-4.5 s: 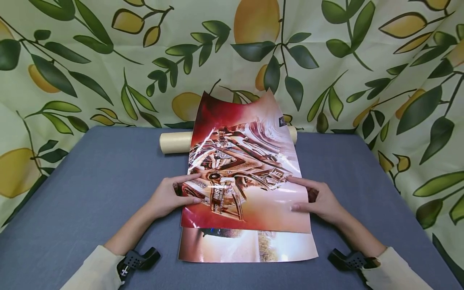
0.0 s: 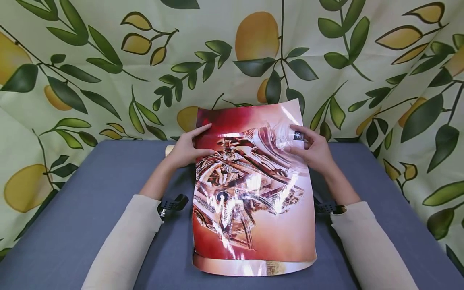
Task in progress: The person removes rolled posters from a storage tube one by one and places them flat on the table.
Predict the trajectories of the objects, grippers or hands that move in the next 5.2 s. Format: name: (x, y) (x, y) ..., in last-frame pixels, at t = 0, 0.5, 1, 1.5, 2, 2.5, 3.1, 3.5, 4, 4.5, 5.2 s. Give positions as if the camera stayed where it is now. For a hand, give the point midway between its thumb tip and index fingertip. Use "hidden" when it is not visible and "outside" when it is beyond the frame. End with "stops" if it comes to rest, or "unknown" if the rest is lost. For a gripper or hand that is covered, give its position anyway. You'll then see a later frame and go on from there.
glossy red poster with metallic robot artwork: (252, 179) (252, 185) (251, 193) (253, 203) (252, 208) (251, 214) (251, 215) (252, 209) (249, 201) stops
left hand: (214, 137) (212, 140) (211, 147) (210, 160) (213, 172) (214, 179) (214, 178) (212, 174) (209, 164) (206, 162) (205, 189)
right hand: (291, 137) (293, 142) (295, 146) (297, 159) (295, 168) (289, 173) (287, 174) (286, 169) (287, 163) (292, 163) (299, 186)

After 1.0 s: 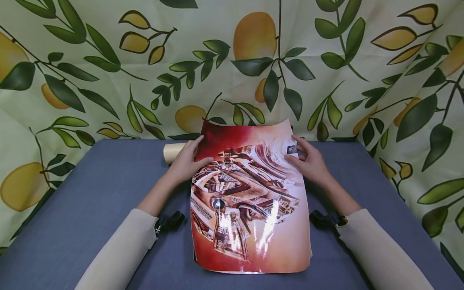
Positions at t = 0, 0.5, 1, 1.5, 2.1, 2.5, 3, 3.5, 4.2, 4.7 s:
glossy red poster with metallic robot artwork: (249, 192) (250, 201) (250, 207) (249, 213) (249, 214) (250, 208) (247, 200) (246, 201) (246, 202) (246, 198)
left hand: (209, 146) (208, 159) (211, 171) (212, 178) (212, 177) (210, 173) (207, 163) (204, 161) (203, 188) (204, 194)
right hand: (292, 146) (294, 158) (292, 167) (287, 172) (285, 173) (283, 169) (284, 162) (290, 162) (296, 185) (296, 186)

